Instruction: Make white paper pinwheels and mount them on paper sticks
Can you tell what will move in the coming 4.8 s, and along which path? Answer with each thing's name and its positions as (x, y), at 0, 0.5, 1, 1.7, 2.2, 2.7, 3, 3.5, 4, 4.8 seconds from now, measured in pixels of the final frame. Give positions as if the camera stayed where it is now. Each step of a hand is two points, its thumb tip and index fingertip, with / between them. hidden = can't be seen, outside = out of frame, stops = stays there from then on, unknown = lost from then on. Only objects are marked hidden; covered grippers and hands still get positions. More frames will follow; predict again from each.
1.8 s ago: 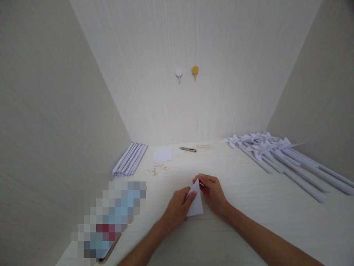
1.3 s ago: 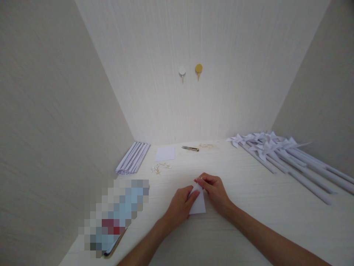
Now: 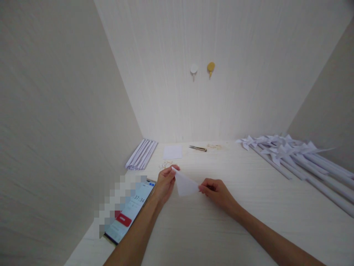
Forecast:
left hand: (175, 170)/(178, 169) (176, 169)/(175, 167) (174, 168)/(175, 168) (178, 168)/(178, 171) (176, 166)/(182, 168) (180, 169)/(181, 170) (181, 169)/(183, 173) (181, 168)/(182, 170) (179, 168)/(180, 167) (190, 176)/(189, 169)
right hand: (199, 187)/(202, 194) (197, 189)/(200, 196) (197, 189)/(201, 196) (200, 191)/(206, 196) (200, 187)/(206, 193) (198, 188)/(205, 195) (198, 193)/(204, 198) stops

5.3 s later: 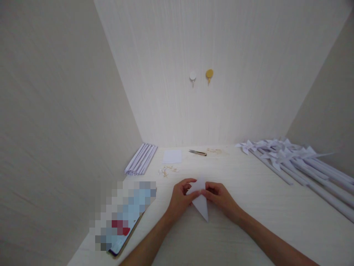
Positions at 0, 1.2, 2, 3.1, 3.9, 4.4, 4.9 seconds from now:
white paper square: (200, 199) (203, 197) (201, 196) (204, 197) (190, 197) (193, 190) (199, 187)
left hand: (201, 192)/(198, 183) (200, 190)/(197, 197) (196, 186)/(196, 194) (197, 187)/(195, 195) unknown
right hand: (200, 190)/(202, 195) (210, 178)/(213, 186) (209, 179)/(213, 190) (212, 178)/(216, 188) (202, 198)/(200, 192) (206, 185)/(202, 189) (209, 180)/(210, 189)

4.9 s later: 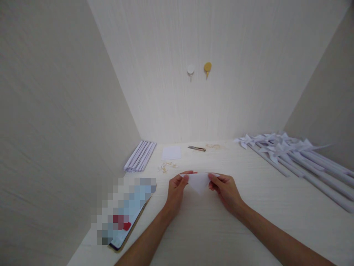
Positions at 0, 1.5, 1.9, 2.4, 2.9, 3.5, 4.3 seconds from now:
white paper square: (199, 182) (199, 192) (202, 202) (205, 211) (204, 200) (203, 200) (198, 199)
left hand: (187, 174)/(192, 172) (190, 183)/(190, 189) (197, 194)/(194, 201) (201, 201)/(203, 205) (188, 190)/(186, 193) (198, 181)/(195, 188) (192, 179)/(194, 187)
right hand: (208, 174)/(209, 184) (206, 182)/(208, 189) (203, 191)/(208, 199) (203, 201)/(207, 208) (205, 190)/(209, 196) (203, 189)/(207, 195) (201, 193)/(208, 196)

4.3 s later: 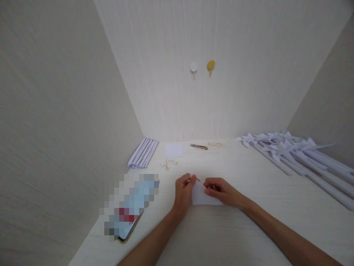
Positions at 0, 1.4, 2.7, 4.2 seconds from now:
white paper square: (201, 194) (187, 168) (188, 168) (196, 163)
small metal thread snips: (199, 146) (199, 146) (198, 145) (212, 177)
left hand: (195, 175)/(197, 183) (196, 174)/(193, 179) (193, 172)/(191, 170) (201, 168)/(202, 169)
right hand: (204, 189)/(210, 192) (202, 183)/(209, 193) (200, 146)/(200, 147) (213, 177)/(213, 188)

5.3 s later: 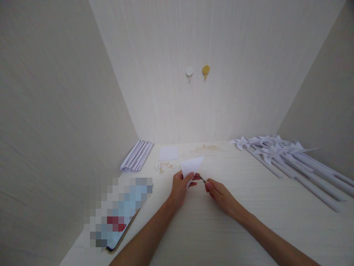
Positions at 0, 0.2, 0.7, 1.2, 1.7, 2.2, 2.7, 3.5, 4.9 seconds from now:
white paper square: (190, 167) (190, 167) (190, 169) (190, 169) (190, 170) (191, 170) (191, 170) (200, 177) (207, 179)
small metal thread snips: (205, 182) (205, 182) (205, 183) (205, 183) (205, 183) (206, 183) (206, 183) (219, 174) (228, 171)
left hand: (195, 172)/(196, 173) (195, 172)/(196, 173) (195, 174)/(196, 174) (195, 174)/(196, 174) (195, 175)/(196, 174) (196, 175)/(196, 174) (196, 175)/(196, 174) (204, 180)/(206, 184) (202, 178)/(203, 179)
right hand: (206, 181)/(208, 193) (206, 180)/(208, 193) (206, 181)/(209, 194) (206, 181)/(210, 194) (206, 181)/(210, 195) (206, 181)/(211, 195) (206, 182)/(211, 195) (207, 180)/(211, 185) (218, 176)/(217, 172)

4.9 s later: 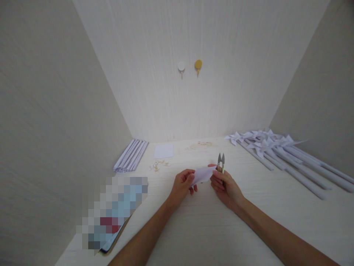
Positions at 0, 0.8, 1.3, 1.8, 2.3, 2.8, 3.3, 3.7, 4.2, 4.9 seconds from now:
white paper square: (202, 175) (200, 176) (199, 172) (189, 163) (181, 158) stops
small metal thread snips: (221, 166) (224, 168) (227, 167) (219, 170) (202, 182) (202, 184) (202, 184) (202, 184) stops
left hand: (197, 174)/(198, 176) (192, 172)/(189, 169) (185, 167)/(189, 172) (190, 169)/(190, 173) (184, 166)/(185, 165) (187, 168)/(188, 168) stops
right hand: (213, 171)/(211, 168) (212, 169)/(219, 178) (213, 168)/(221, 176) (216, 165)/(209, 170) (200, 178)/(198, 190) (198, 179)/(201, 193) stops

